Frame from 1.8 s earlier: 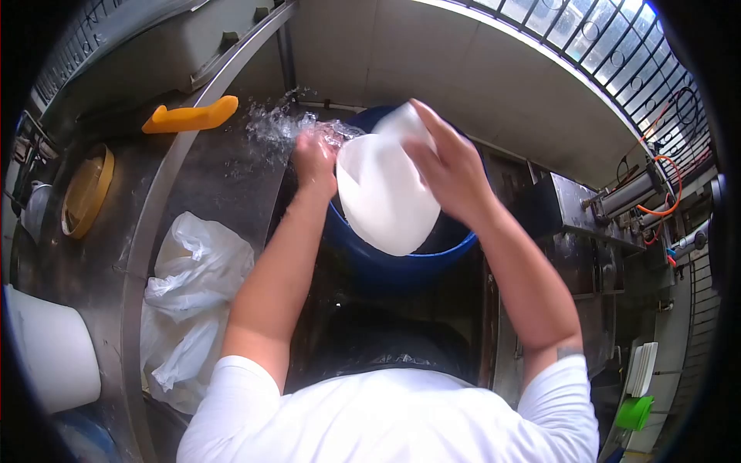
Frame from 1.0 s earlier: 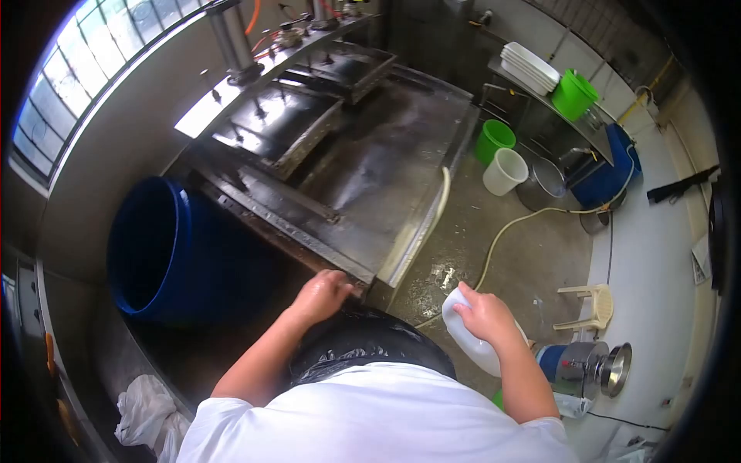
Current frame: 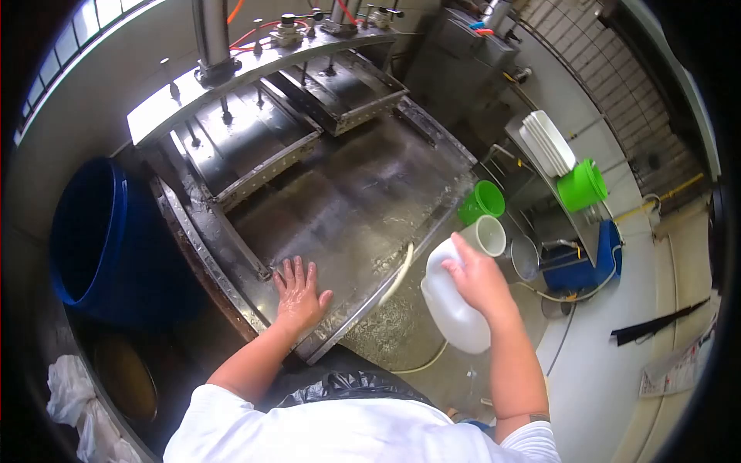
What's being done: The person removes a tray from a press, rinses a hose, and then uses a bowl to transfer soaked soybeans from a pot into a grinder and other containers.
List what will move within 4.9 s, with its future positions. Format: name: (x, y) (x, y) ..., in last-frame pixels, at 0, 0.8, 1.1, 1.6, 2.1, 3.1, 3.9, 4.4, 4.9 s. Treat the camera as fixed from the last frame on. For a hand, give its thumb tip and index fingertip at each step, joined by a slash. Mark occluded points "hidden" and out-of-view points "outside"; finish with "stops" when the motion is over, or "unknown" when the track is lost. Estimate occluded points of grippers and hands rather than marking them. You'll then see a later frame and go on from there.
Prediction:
white plastic jug scoop: (454, 299) (388, 216) (330, 263) (99, 234) (97, 256) stops
metal tofu tray: (257, 162) (257, 162) (257, 162) (257, 162) (257, 162) (264, 158) (323, 201) (369, 208) (359, 227)
left hand: (327, 289)/(308, 260) (371, 283)/(340, 259) (359, 291)/(341, 286) (124, 263)/(109, 261) (265, 289)/(225, 290) (266, 286)/(226, 288) (258, 286)/(227, 287) (301, 226)/(286, 227) (350, 293)/(340, 300)
right hand: (447, 261)/(456, 234) (396, 229)/(415, 194) (378, 287)/(360, 255) (343, 299)/(335, 284) (299, 46)/(293, 29) (284, 133)/(268, 138) (422, 168)/(411, 177) (446, 228)/(439, 236) (408, 273)/(415, 260)

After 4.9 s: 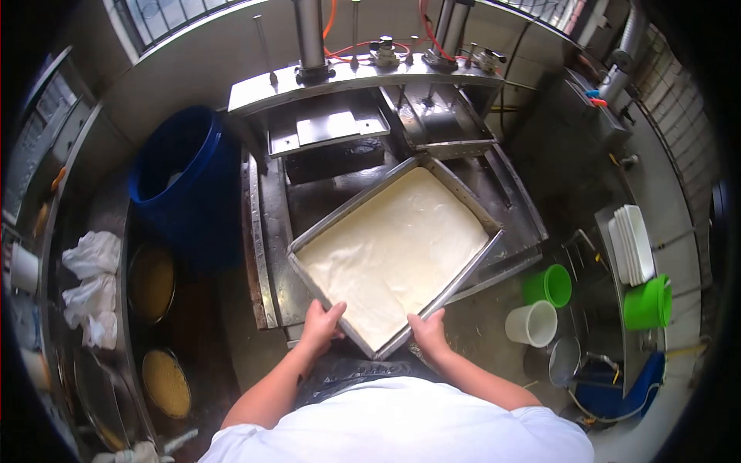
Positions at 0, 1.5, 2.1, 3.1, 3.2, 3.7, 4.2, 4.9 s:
metal tofu tray: (396, 255) (368, 261) (355, 220) (335, 171) (333, 173) (336, 162) stops
left hand: (344, 302)/(335, 305) (315, 309)/(302, 307) (300, 235)/(295, 251) (278, 128)/(281, 129) (279, 130)/(282, 134) (277, 161)/(275, 158) (262, 244)/(261, 253) (377, 310)/(366, 310)
right hand: (410, 314)/(427, 306) (442, 277)/(447, 257) (418, 217)/(420, 212) (367, 112)/(373, 117) (378, 115)/(374, 123) (353, 34)/(371, 31) (405, 41)/(408, 37) (453, 306)/(454, 308)

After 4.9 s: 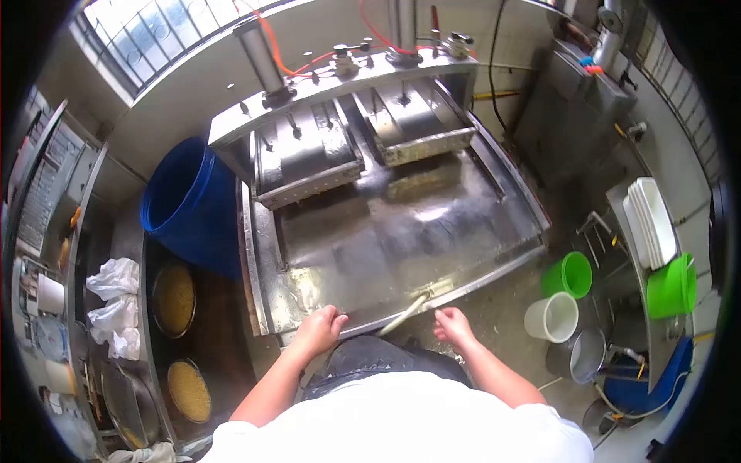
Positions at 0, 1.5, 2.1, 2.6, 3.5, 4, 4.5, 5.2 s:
pale yellow hose: (404, 315) (505, 424) (599, 398) (651, 431) (655, 420) hidden hidden hidden
left hand: (344, 316)/(336, 317) (425, 429)/(422, 421) (552, 462)/(547, 459) unknown
right hand: (436, 309)/(440, 311) outside (522, 462)/(528, 449) (553, 461)/(555, 453) unknown

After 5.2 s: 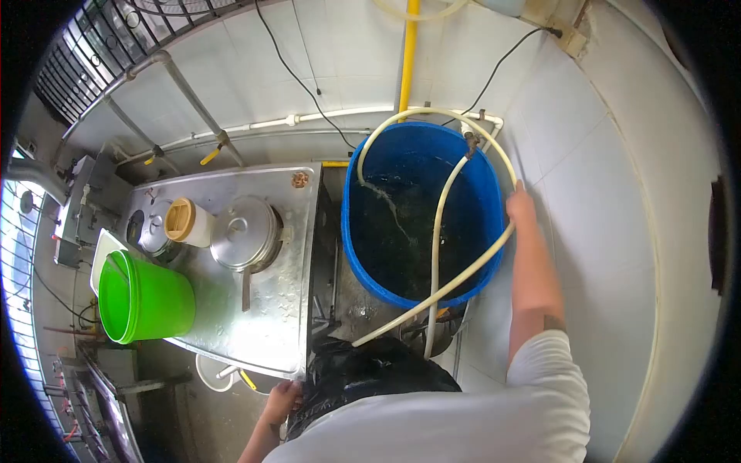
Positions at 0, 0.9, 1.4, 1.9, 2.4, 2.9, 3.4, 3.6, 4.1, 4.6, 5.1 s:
pale yellow hose: (507, 174) (477, 257) (438, 278) (260, 449) (260, 449) hidden hidden hidden hidden hidden hidden
left hand: (298, 381)/(302, 387) (311, 446)/(313, 453) (314, 444)/(316, 449) (309, 449)/(310, 450) outside unknown
right hand: (513, 191)/(521, 177) (471, 122)/(475, 130) (463, 135)/(475, 133) (417, 152)/(420, 147) (284, 462)/(277, 453) (265, 434)/(261, 424) (206, 431)/(208, 426) (184, 439)/(187, 433) (185, 461)/(185, 456) outside outside

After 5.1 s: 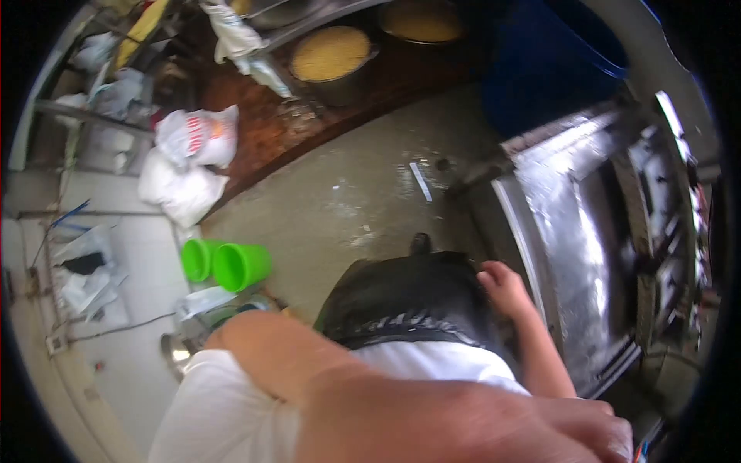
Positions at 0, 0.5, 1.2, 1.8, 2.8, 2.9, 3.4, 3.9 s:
flat metal sheet: (284, 9) (284, 9) (284, 9) outside outside outside stops
right hand: (481, 273)/(485, 263) (461, 181)/(464, 172) (391, 38)/(400, 36) outside outside outside (448, 2)/(446, 7) outside

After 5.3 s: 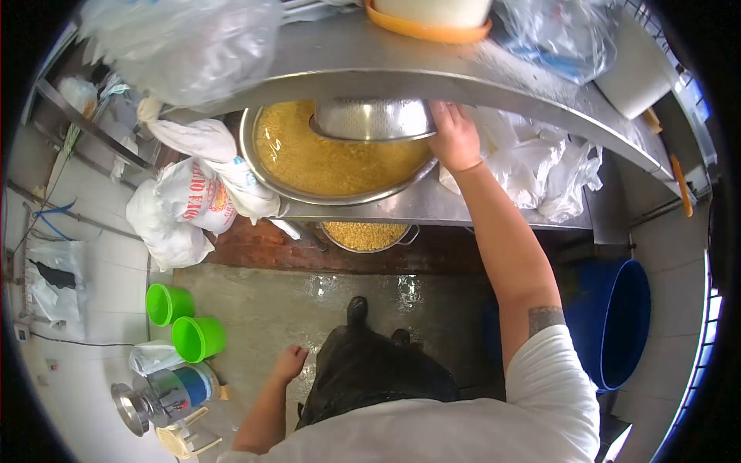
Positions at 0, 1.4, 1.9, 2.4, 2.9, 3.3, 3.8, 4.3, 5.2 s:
steel colander bowl: (373, 119) (350, 234) (352, 217) (403, 256) (442, 211) (453, 243) (449, 257) stops
wide steel basin of soybeans: hidden (477, 195) (454, 234) (442, 255) stops
left hand: (306, 348)/(301, 350) (343, 255)/(342, 249) (339, 242)/(339, 235) (375, 256)/(376, 253) (364, 237)/(360, 230) (392, 237)/(395, 233) (392, 235)/(395, 231) (388, 230)/(387, 229) (377, 244)/(379, 240)
right hand: (437, 116)/(426, 93) (468, 226)/(470, 222) (435, 266)/(442, 268) (441, 273)/(438, 263) (449, 236)/(462, 224) (453, 266)/(464, 258) (450, 276)/(461, 272) stops

